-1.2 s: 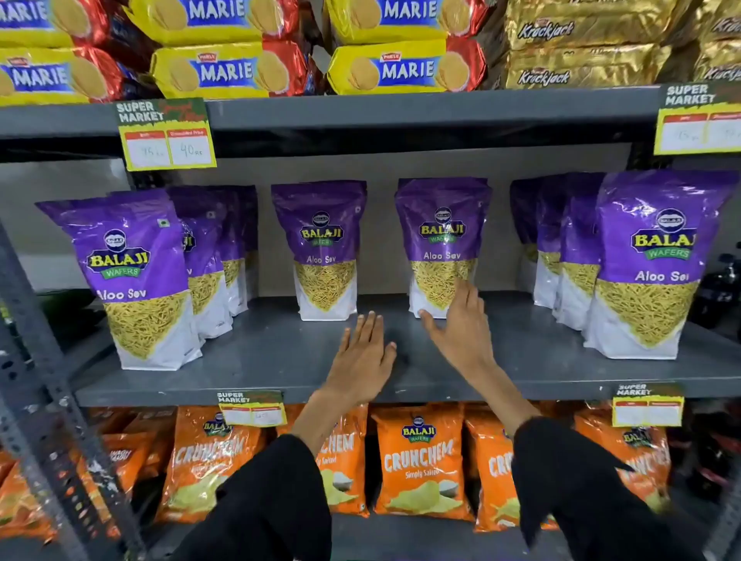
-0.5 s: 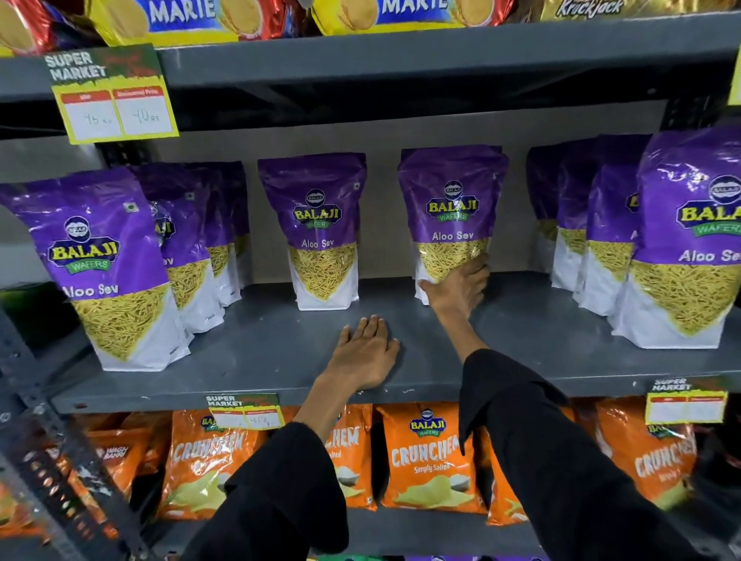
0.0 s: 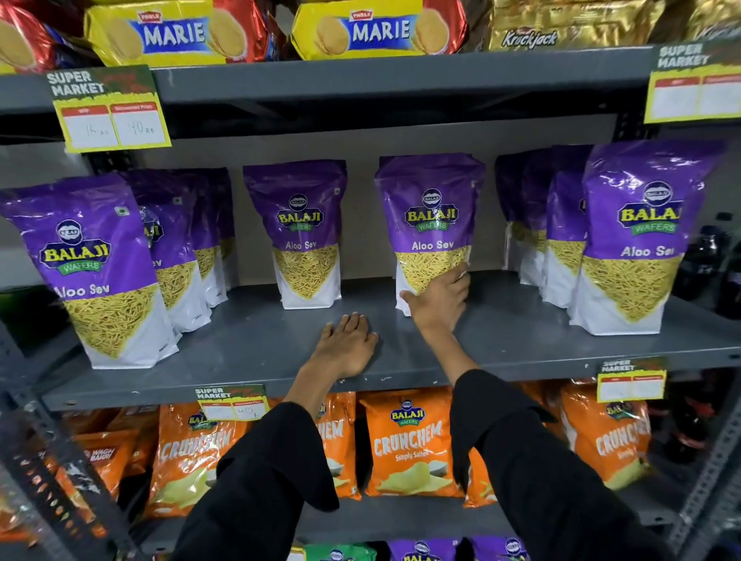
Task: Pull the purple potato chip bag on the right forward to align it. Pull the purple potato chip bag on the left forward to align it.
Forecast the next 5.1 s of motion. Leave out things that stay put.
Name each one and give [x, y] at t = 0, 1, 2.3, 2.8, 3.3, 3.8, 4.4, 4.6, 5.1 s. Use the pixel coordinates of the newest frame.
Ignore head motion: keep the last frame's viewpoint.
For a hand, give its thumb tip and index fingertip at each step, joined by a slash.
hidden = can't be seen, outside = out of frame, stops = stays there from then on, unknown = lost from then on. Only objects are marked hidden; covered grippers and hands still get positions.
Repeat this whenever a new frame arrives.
purple Aloo Sev bag: [431, 235] [458, 254] [451, 252] stops
left hand: [372, 332]/[362, 314] [372, 333]/[363, 324] [372, 333]/[363, 323] [372, 333]/[363, 324] [373, 332]/[362, 318] [347, 340]/[345, 328] [234, 330]/[236, 320] [235, 335]/[237, 322] [237, 337]/[241, 320]
right hand: [399, 295]/[468, 267] [417, 327]/[499, 298] [421, 322]/[494, 291] [417, 319]/[491, 291] [418, 319]/[490, 290] [387, 331]/[412, 304] [266, 287]/[332, 270] [263, 291]/[336, 268] [269, 293]/[336, 268]

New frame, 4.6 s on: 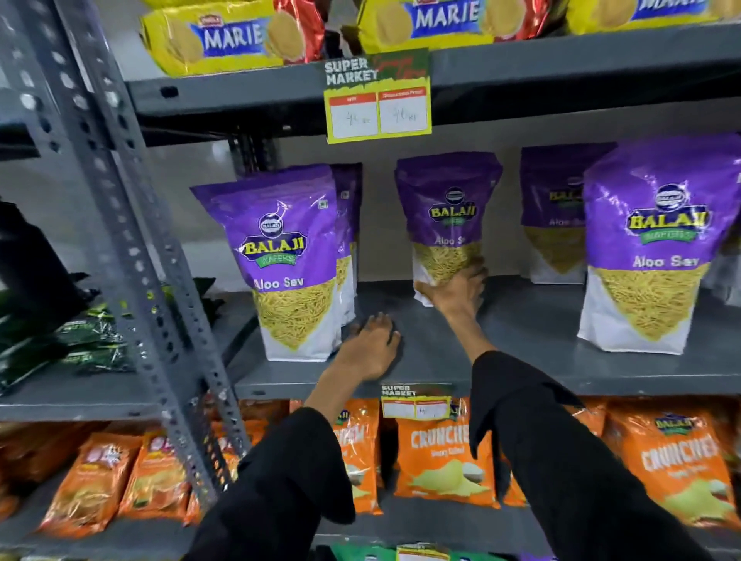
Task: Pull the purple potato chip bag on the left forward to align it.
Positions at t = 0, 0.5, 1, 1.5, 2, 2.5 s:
purple Aloo Sev bag: [449, 229] [449, 230] [458, 243] [466, 254] stops
right hand: [412, 287]/[486, 264] [417, 290]/[485, 264] [423, 312]/[498, 281] [429, 329]/[512, 294] stops

